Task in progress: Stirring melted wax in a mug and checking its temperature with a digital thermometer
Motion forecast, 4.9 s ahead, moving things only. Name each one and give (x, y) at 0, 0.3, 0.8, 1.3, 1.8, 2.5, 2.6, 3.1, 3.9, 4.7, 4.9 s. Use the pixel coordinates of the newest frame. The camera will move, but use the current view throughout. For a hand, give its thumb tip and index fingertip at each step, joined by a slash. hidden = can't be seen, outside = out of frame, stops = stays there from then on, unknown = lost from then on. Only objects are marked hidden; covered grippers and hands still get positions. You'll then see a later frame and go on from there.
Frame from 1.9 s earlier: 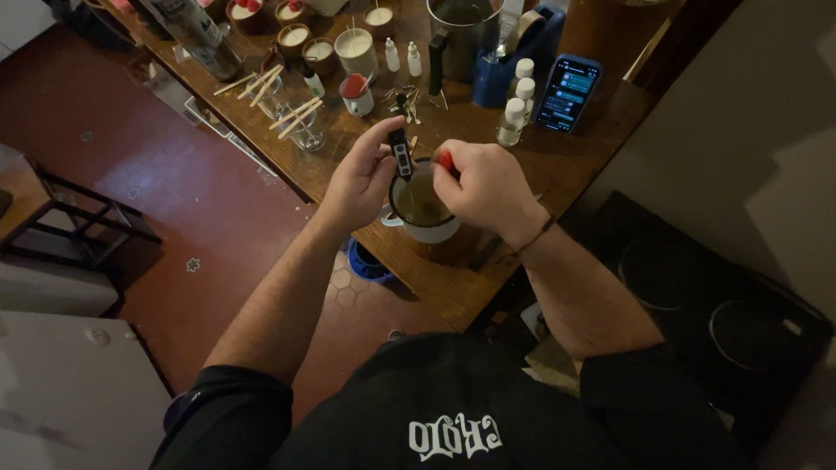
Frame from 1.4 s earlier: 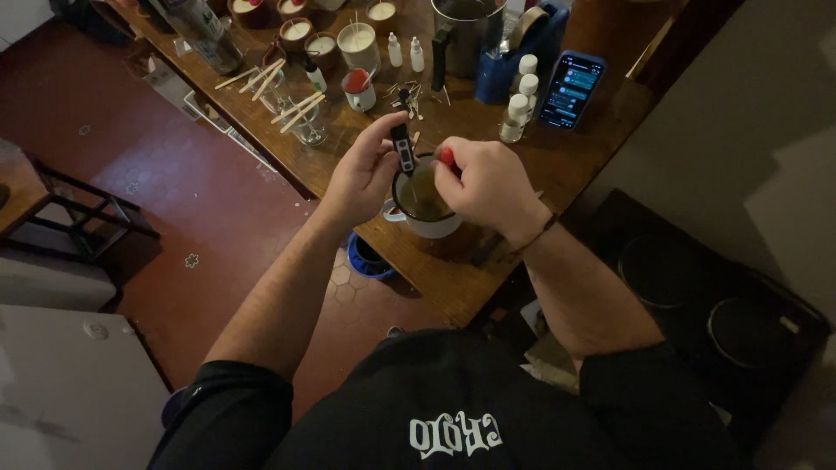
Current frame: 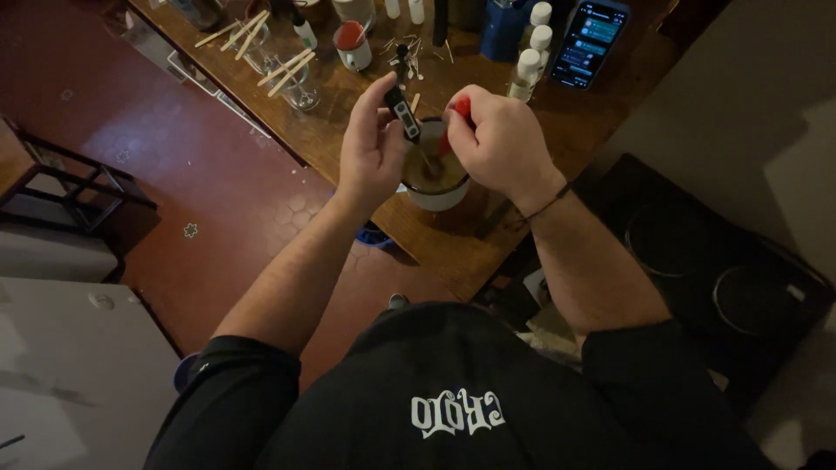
red-handled metal spoon: (451, 128) (451, 120) (454, 107) (465, 107) (458, 122) (469, 111) (468, 107) (469, 109) (459, 116) (466, 118) (468, 109)
left hand: (396, 122)/(393, 79) (400, 116)/(398, 73) (404, 111)/(404, 67) (405, 113)/(406, 71) (398, 111)/(403, 70) (403, 113)/(408, 70) stops
right hand: (453, 113)/(452, 122) (453, 104)/(457, 117) (451, 98)/(454, 106) (457, 107)/(469, 121) (455, 116)/(458, 127) (462, 112)/(470, 126) (462, 110)/(465, 116) (462, 111)/(468, 121) (451, 120)/(457, 128) (458, 118)/(464, 129) (464, 110)/(469, 119)

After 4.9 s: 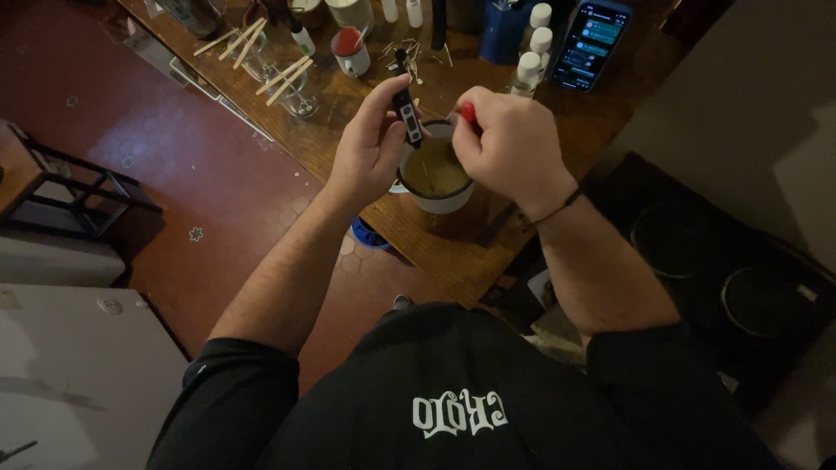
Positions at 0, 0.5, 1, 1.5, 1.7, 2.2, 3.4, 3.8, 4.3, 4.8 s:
black digital probe thermometer: (410, 124) (410, 125) (410, 124) (411, 125) (410, 124) (407, 123) (444, 107) (439, 109) (447, 122) (443, 122)
red-handled metal spoon: (465, 117) (466, 117) (468, 117) (466, 121) (457, 126) (450, 127) (443, 155) (445, 149) stops
left hand: (400, 122)/(406, 81) (401, 123)/(407, 82) (401, 123)/(407, 83) (401, 123)/(407, 81) (401, 122)/(409, 80) (399, 123)/(403, 76) (432, 112)/(457, 81) (424, 107)/(458, 88) (430, 120)/(462, 103) (426, 120)/(458, 104)
right hand: (461, 119)/(466, 128) (461, 121)/(465, 129) (462, 120)/(465, 128) (461, 124)/(465, 131) (448, 129)/(452, 133) (437, 124)/(455, 133) (454, 150)/(450, 153) (459, 148)/(453, 144) stops

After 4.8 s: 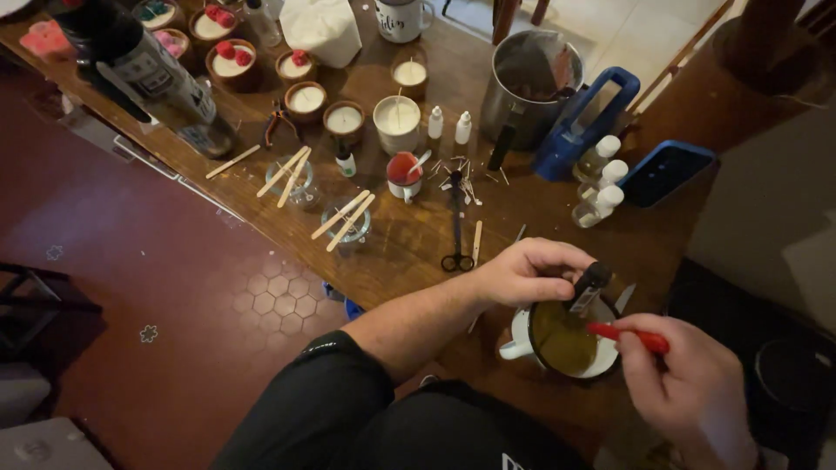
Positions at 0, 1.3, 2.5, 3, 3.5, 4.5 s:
red-handled metal spoon: (610, 332) (601, 348) (614, 351) (607, 352) (612, 350) (615, 344)
right hand: (630, 338)/(616, 329) (617, 348)/(604, 341) (629, 346)/(619, 341) (626, 347)/(620, 340) stops

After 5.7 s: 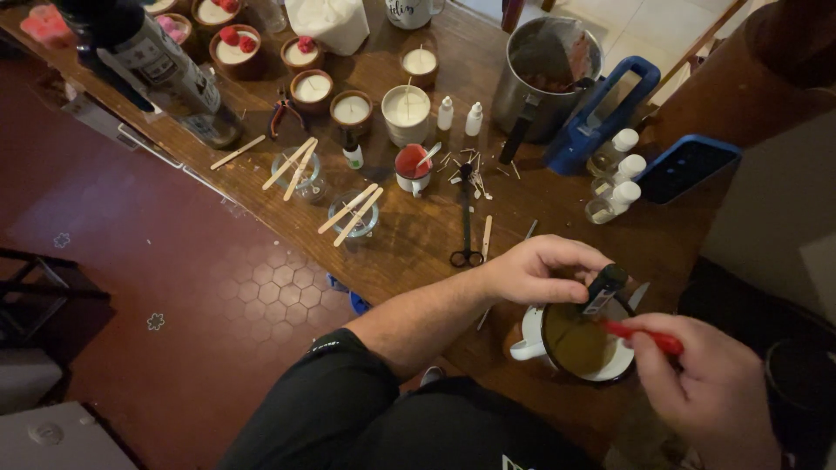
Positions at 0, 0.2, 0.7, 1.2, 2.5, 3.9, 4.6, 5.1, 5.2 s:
black digital probe thermometer: (598, 298) (599, 297) (597, 298) (596, 297) (597, 298) (606, 273) (596, 290) stops
red-handled metal spoon: (623, 332) (620, 350) (623, 345) (626, 346) (617, 343) hidden (631, 327) (620, 326) (613, 335)
left hand: (582, 296)/(613, 274) (581, 297)/(613, 275) (580, 300)/(613, 278) (579, 298)/(611, 276) (579, 300)/(614, 278) (587, 276)/(613, 249) (587, 297)/(611, 274) (584, 289)/(617, 267) (583, 288)/(615, 266)
right hand: (638, 337)/(622, 327) (643, 350)/(630, 341) (646, 344)/(634, 339) (648, 340)/(634, 341) (643, 345)/(630, 334) unknown

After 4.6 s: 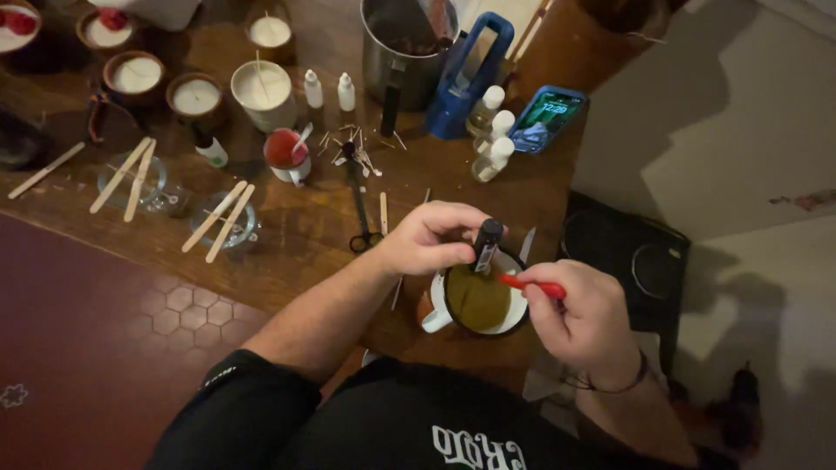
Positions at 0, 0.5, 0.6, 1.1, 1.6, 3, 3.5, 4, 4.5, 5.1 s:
red-handled metal spoon: (519, 283) (509, 284) (505, 295) (503, 291) (504, 288) (508, 290) (506, 288) (510, 293) (518, 295) (530, 281)
right hand: (527, 283)/(518, 281) (528, 285)/(513, 280) (525, 291)/(512, 290) (521, 288)/(511, 283) (524, 284)/(512, 281) (528, 289)/(515, 282) (526, 288)/(515, 282) (527, 289)/(517, 288) (531, 287)/(521, 290) (542, 274)/(534, 278)

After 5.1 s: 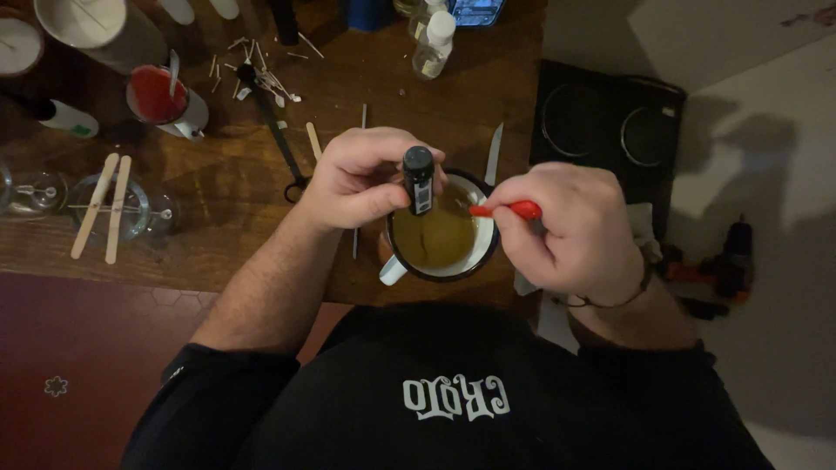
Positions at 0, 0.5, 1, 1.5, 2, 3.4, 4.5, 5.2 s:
black digital probe thermometer: (421, 191) (420, 191) (420, 190) (421, 183) (417, 162) (366, 172) (384, 181) (397, 186)
red-handled metal spoon: (486, 211) (482, 206) (472, 203) (462, 210) (462, 212) (495, 220) (479, 248) (485, 219)
left hand: (407, 199)/(437, 159) (408, 198)/(435, 158) (408, 198)/(436, 157) (406, 188)/(435, 145) (404, 165)/(419, 97) (348, 188)/(328, 94) (373, 207)/(356, 105) (390, 211)/(384, 122)
right hand: (499, 201)/(490, 207) (494, 196)/(484, 203) (487, 198)/(474, 199) (483, 208)/(470, 203) (489, 206)/(473, 204) (535, 223)/(521, 219) (511, 246)/(496, 247) (513, 223)/(501, 220)

